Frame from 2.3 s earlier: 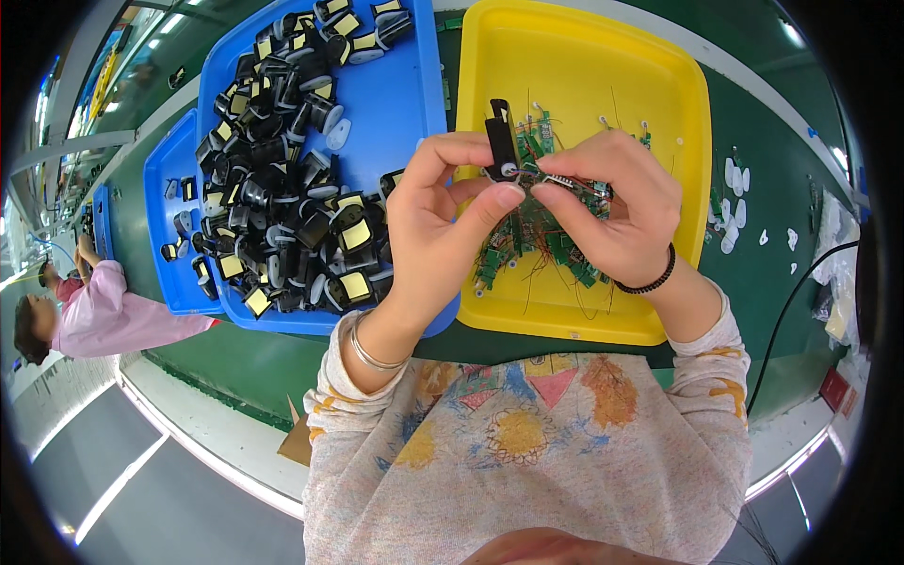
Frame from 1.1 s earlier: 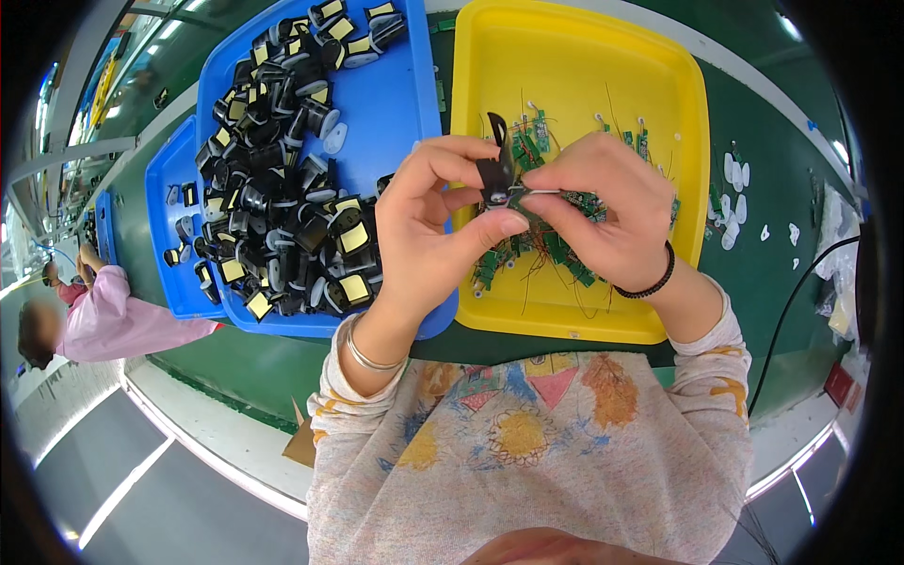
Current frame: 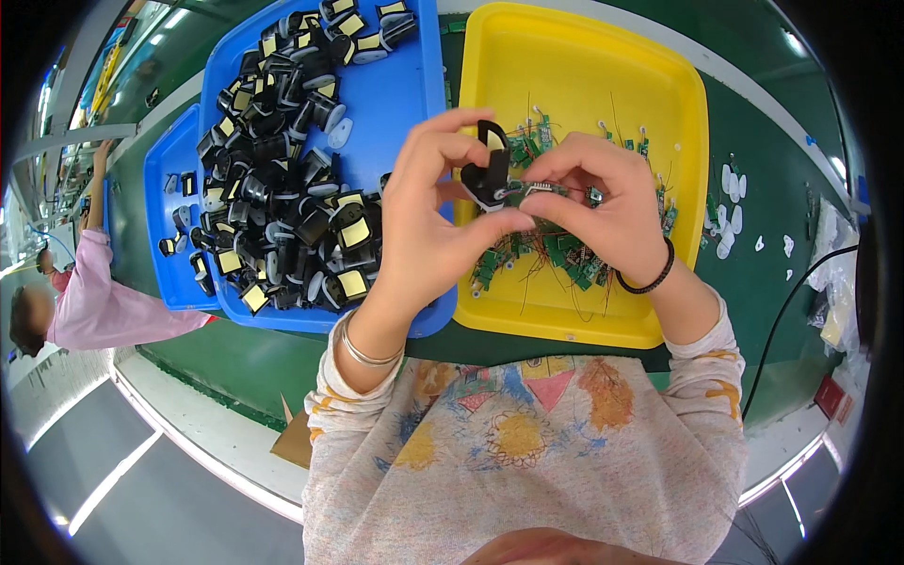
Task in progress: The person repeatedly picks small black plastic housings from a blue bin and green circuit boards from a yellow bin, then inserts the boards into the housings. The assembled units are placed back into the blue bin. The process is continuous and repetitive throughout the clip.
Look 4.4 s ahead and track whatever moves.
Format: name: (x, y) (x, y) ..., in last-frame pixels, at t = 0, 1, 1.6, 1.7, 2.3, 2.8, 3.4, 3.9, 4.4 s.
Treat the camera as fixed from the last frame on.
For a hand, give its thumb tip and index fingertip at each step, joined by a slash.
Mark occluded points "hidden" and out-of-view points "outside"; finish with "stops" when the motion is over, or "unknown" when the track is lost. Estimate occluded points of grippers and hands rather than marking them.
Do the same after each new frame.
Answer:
black plastic housing with grey cap: (487, 167) (501, 167) (504, 165) (502, 165) (505, 167) (505, 164) (504, 164) (476, 72) outside
green circuit board with wires: (537, 191) (537, 172) (534, 179) (535, 180) (532, 177) (524, 195) (529, 191) (497, 89) hidden
left hand: (520, 211)/(486, 168) (500, 183)/(483, 126) (512, 190)/(483, 127) (512, 192)/(479, 125) (514, 186)/(488, 128) (524, 205)/(514, 116) (501, 198)/(503, 129) (432, 141)/(424, 86) (329, 129)/(323, 101)
right hand: (532, 201)/(534, 181) (545, 182)/(542, 171) (537, 184)/(531, 178) (540, 187)/(533, 181) (543, 194)/(544, 185) (533, 210)/(548, 202) (534, 215)/(540, 203) (513, 102)/(522, 90) outside

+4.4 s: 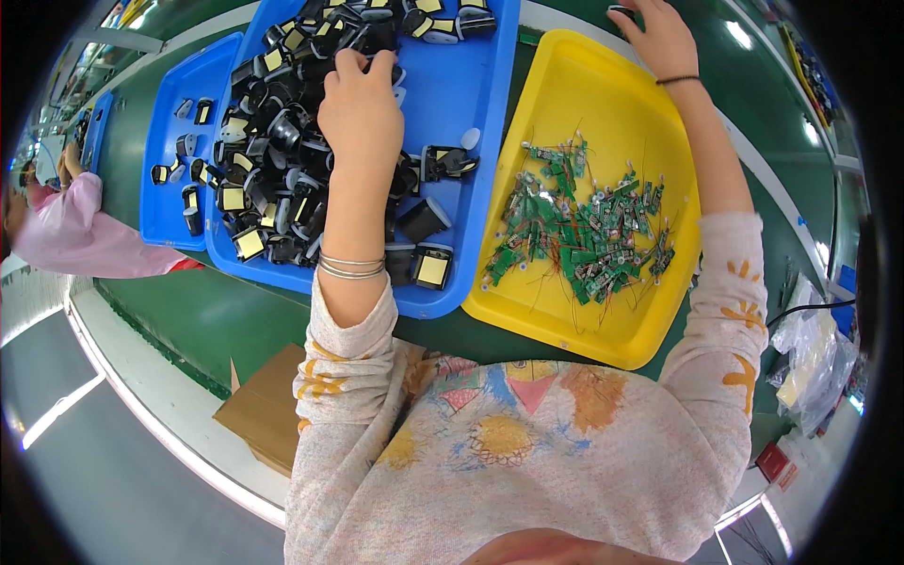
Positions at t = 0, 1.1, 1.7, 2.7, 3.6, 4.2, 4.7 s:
black plastic housing with grey cap: hidden (582, 164) (562, 158) (569, 161) (569, 154) (569, 164) (566, 150)
green circuit board with wires: hidden (591, 192) (588, 201) (582, 205) (579, 204) (582, 222) (574, 192)
left hand: (383, 89)/(387, 61) (562, 195)/(572, 161) (565, 209)/(551, 171) (557, 201)/(543, 177) (555, 190)/(550, 164) (552, 188)/(563, 167) (558, 191)/(552, 158)
right hand: (613, 21)/(625, 19) (592, 202)/(592, 186) (590, 202)/(601, 191) (583, 208)/(598, 202) (580, 205)/(596, 198) (566, 214)/(580, 206) (573, 199)/(578, 185)

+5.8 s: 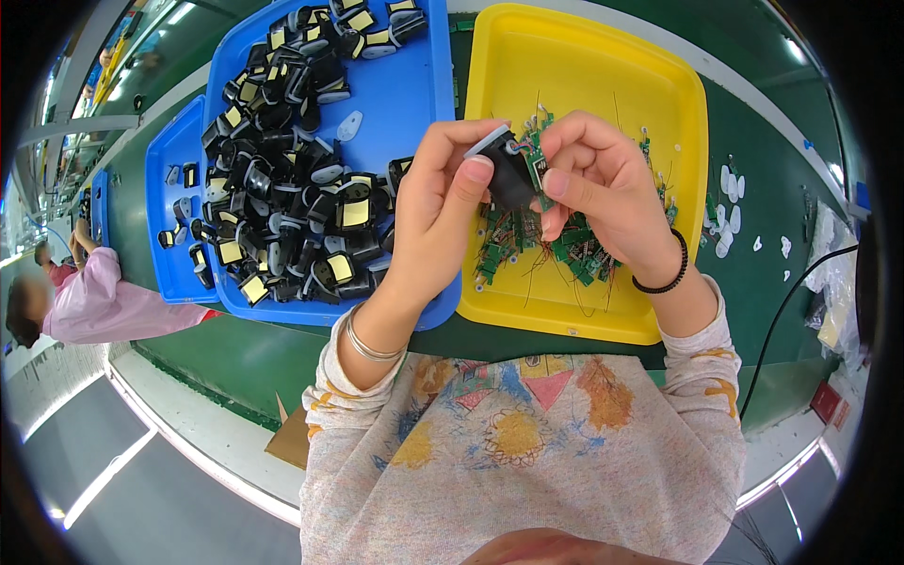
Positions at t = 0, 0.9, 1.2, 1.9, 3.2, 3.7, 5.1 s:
black plastic housing with grey cap: (503, 167) (504, 169) (505, 155) (483, 170) hidden hidden hidden
green circuit board with wires: (537, 167) (529, 181) (525, 184) (510, 196) hidden hidden hidden
black plastic housing with grey cap: hidden hidden hidden hidden hidden (352, 161) (509, 123)
left hand: (485, 155)/(498, 130) (501, 171)/(512, 125) (507, 185)/(513, 122) (539, 214)/(522, 127) (364, 235)/(363, 201) (370, 167)/(354, 159) (510, 152)/(502, 131)
right hand: (545, 177)/(537, 156) (533, 194)/(536, 193) (530, 193)/(543, 187) (518, 215)/(526, 202) outside (565, 160)/(552, 154) (606, 140)/(593, 100)

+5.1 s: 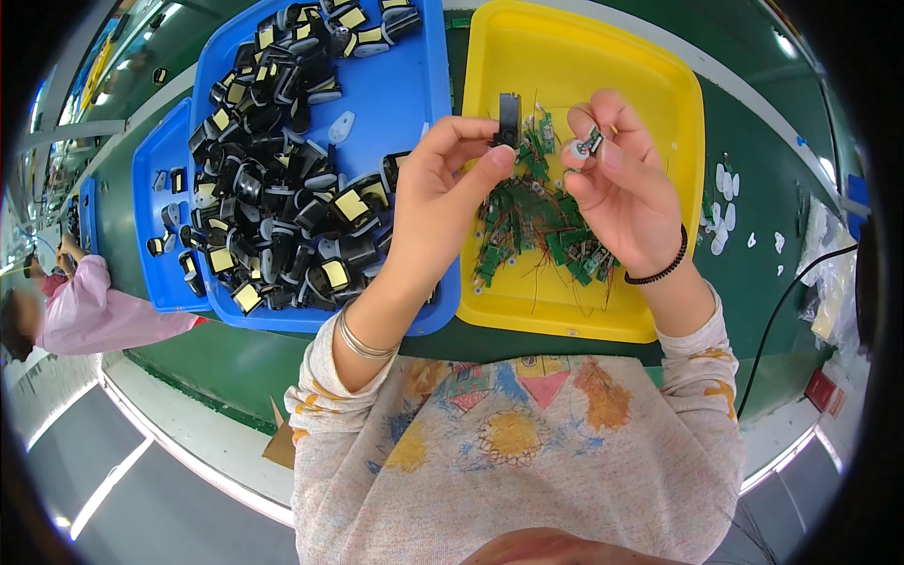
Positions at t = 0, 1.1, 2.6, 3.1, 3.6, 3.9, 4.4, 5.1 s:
black plastic housing with grey cap: (508, 124) (509, 136) (516, 152) (505, 162) (515, 162) (516, 164) (519, 151) (510, 139)
green circuit board with wires: (589, 144) (561, 172) (551, 177) (545, 175) (546, 171) (543, 176) (539, 173) (527, 165)
left hand: (510, 154)/(501, 132) (517, 179)/(503, 150) (533, 198)/(509, 152) (493, 177)/(480, 123) (519, 175)/(509, 121) (515, 180)/(513, 125) (523, 188)/(525, 123) (489, 165)/(480, 110)
right hand: (611, 144)/(598, 103) (555, 175)/(558, 154) (547, 188)/(550, 168) (553, 194)/(553, 172) (555, 184)/(550, 165) (552, 189)/(544, 171) (540, 196)/(546, 187) (535, 164)/(537, 143)

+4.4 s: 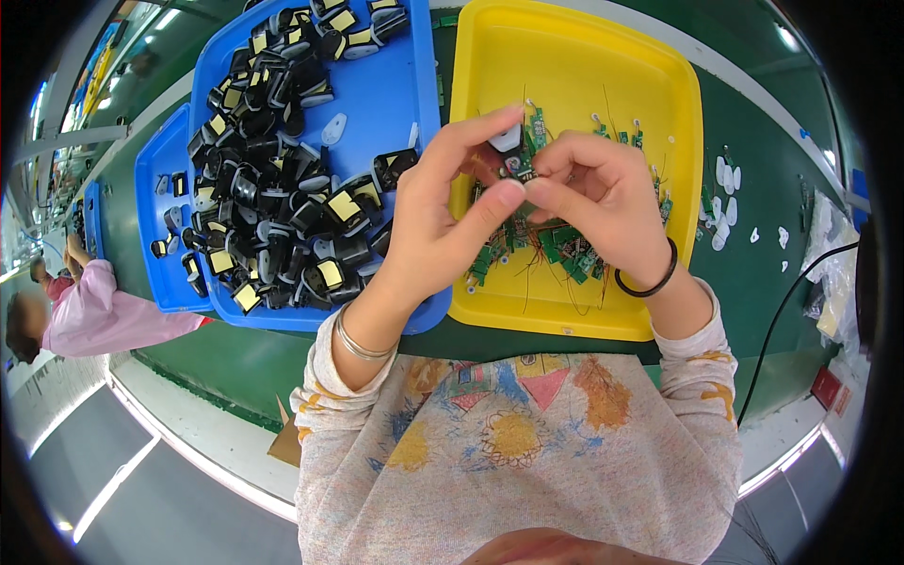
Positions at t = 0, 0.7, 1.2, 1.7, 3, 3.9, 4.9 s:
black plastic housing with grey cap: (504, 148) (495, 137) outside hidden hidden hidden hidden
black plastic housing with grey cap: hidden hidden hidden hidden (527, 151) (509, 138) (526, 155)
green circuit board with wires: hidden hidden hidden hidden (556, 164) (549, 177) (553, 190)
left hand: (510, 185)/(509, 119) (475, 163)/(465, 108) (304, 164)/(294, 146) (314, 162)/(298, 149) (522, 187)/(522, 155) (509, 185)/(498, 155) (511, 201)/(513, 169)
right hand: (527, 193)/(534, 183) (521, 160)/(523, 139) outside (550, 142)/(540, 132) (558, 167)/(562, 154) (549, 175)/(551, 164) (542, 197)/(544, 177)

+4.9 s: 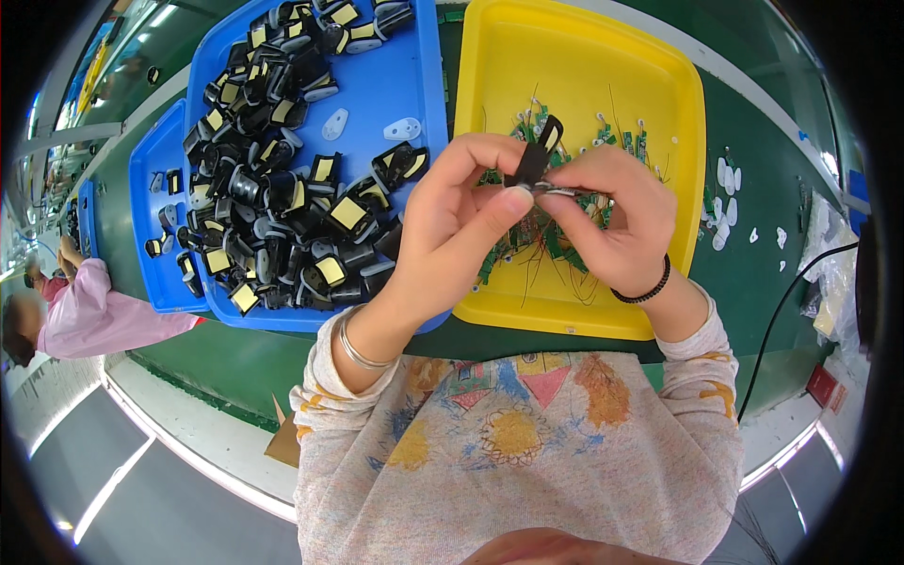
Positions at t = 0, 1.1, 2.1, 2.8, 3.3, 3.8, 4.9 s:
black plastic housing with grey cap: (537, 154) (497, 156) (523, 159) (514, 160) (497, 179) (491, 190) outside
green circuit board with wires: (562, 189) (545, 179) (544, 178) (529, 193) (525, 205) (536, 194) hidden
left hand: (522, 200)/(523, 168) (506, 178)/(482, 117) (528, 192)/(507, 131) (516, 199)/(519, 130) (551, 229)/(534, 135) (551, 227)/(535, 144) (352, 99)/(308, 90)
right hand: (550, 196)/(554, 177) (555, 196)/(555, 181) (555, 189)/(552, 178) (539, 203)/(549, 197) (537, 217)/(542, 209) (537, 219)/(543, 213) (545, 176)/(550, 156)

